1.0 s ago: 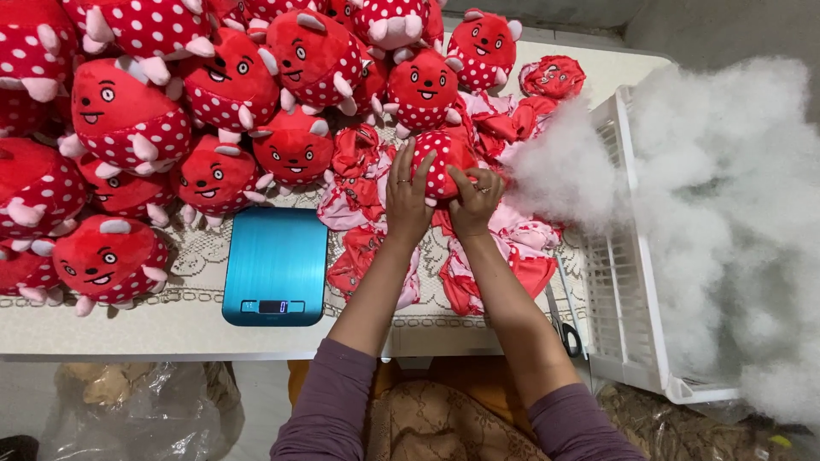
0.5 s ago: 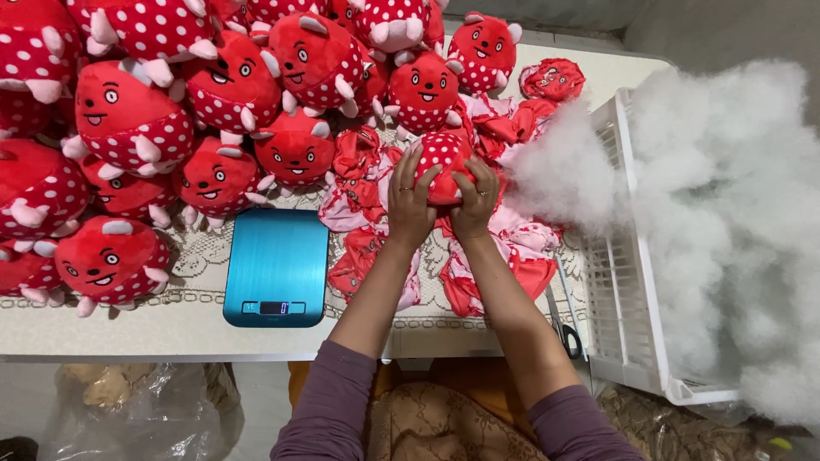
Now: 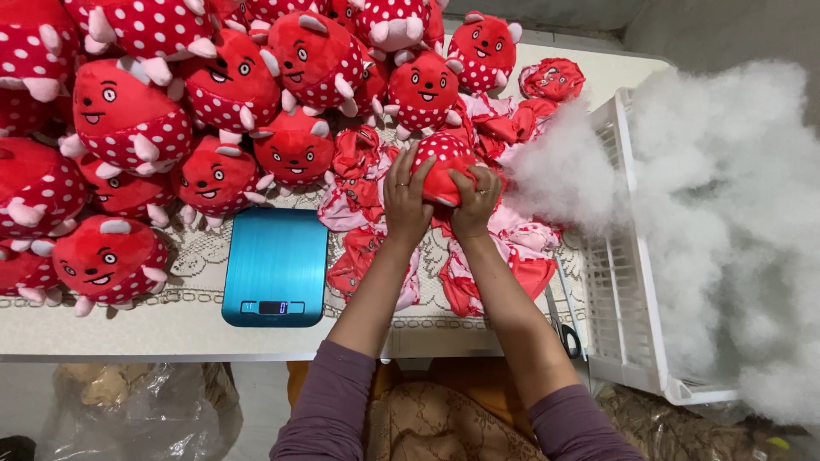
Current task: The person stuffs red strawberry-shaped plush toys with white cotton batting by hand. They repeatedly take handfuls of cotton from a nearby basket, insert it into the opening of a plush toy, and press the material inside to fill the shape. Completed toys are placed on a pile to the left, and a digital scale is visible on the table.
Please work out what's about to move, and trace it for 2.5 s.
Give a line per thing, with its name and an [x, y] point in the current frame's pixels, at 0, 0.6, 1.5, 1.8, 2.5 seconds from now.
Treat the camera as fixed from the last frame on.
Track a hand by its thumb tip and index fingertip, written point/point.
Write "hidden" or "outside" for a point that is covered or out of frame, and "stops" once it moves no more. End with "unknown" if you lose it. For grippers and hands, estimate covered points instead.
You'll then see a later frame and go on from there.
right hand: [437, 189]/[453, 170] [453, 183]/[454, 160] [438, 179]/[446, 163] [439, 185]/[461, 157] [451, 169]/[487, 145]

